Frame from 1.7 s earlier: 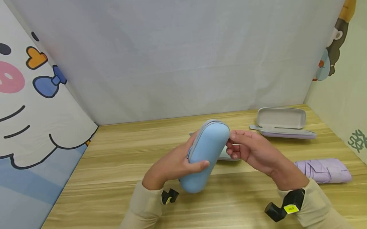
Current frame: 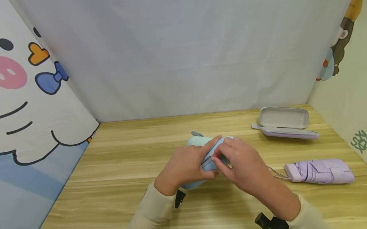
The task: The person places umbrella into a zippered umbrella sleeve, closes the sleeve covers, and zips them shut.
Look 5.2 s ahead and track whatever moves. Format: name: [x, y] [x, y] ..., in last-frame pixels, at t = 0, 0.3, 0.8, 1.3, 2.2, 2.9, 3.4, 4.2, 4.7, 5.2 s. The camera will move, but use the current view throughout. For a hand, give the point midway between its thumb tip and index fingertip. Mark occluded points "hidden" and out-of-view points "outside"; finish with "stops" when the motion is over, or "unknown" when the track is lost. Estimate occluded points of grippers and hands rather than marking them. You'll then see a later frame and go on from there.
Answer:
light blue zippered case: [209, 163] [210, 161] [217, 153] [214, 151] [217, 132] [216, 136] [218, 137] [226, 155] [225, 169] [222, 164]
left hand: [215, 152] [211, 152] [211, 154] [209, 148] [206, 144] [183, 135] [176, 132] [181, 139] [184, 151] [190, 141]
right hand: [211, 157] [213, 154] [221, 137] [214, 143] [220, 131] [219, 131] [222, 132] [228, 145] [227, 155] [222, 153]

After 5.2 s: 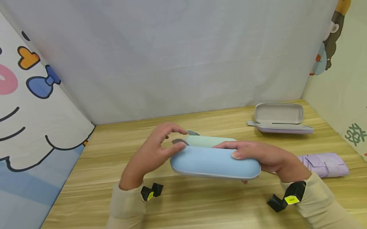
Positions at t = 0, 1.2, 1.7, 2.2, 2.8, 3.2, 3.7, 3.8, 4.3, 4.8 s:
light blue zippered case: [216, 163] [167, 163] [138, 162] [135, 161] stops
purple zippered case: [282, 120] [282, 120] [282, 120] [282, 120] [267, 108] [216, 130] [202, 144] [202, 147] [201, 150] [203, 153]
left hand: [185, 141] [172, 161] [143, 160] [140, 158] [151, 140] [179, 127] [182, 129] stops
right hand: [217, 151] [219, 144] [260, 120] [276, 129] [260, 123] [221, 144] [210, 157] [212, 157] [278, 155] [287, 162]

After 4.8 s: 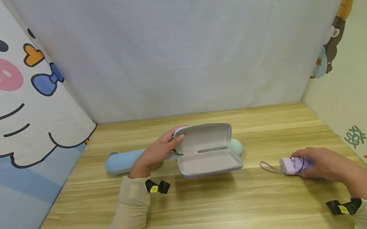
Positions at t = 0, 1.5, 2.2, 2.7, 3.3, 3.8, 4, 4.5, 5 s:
purple zippered case: [207, 151] [208, 151] [216, 154] [216, 150] [208, 139] [211, 140] stops
folded lilac umbrella: [314, 165] [234, 152] [218, 164] [216, 159] [212, 152] [211, 149] stops
left hand: [185, 131] [188, 130] [196, 131] [189, 126] [181, 122] [187, 124] [191, 130] stops
right hand: [288, 163] [215, 149] [201, 162] [201, 158] [199, 153] [198, 150] [198, 150] [200, 148] [236, 112]

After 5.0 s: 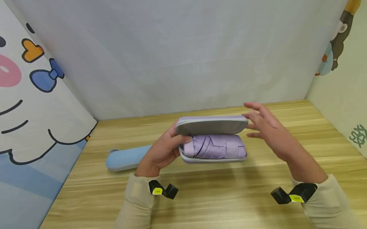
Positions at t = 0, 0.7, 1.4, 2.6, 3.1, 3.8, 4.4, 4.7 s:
purple zippered case: [213, 139] [213, 140] [215, 140] [220, 145] [216, 144] [209, 144] [209, 146] [212, 152]
right hand: [239, 111] [228, 124] [230, 128] [234, 129] [232, 131] [223, 137] [220, 138] [217, 141]

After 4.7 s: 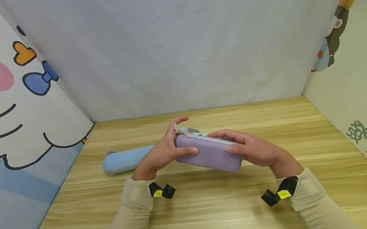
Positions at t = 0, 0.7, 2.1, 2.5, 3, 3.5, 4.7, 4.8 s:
purple zippered case: [208, 152] [217, 166] [196, 134] [191, 128] [200, 127] [213, 132] [221, 128] [223, 125]
left hand: [190, 132] [199, 137] [171, 119] [164, 117] [167, 118] [176, 123] [190, 123] [192, 125]
right hand: [213, 140] [212, 145] [228, 130] [219, 137] [205, 145] [194, 156] [231, 117] [233, 115]

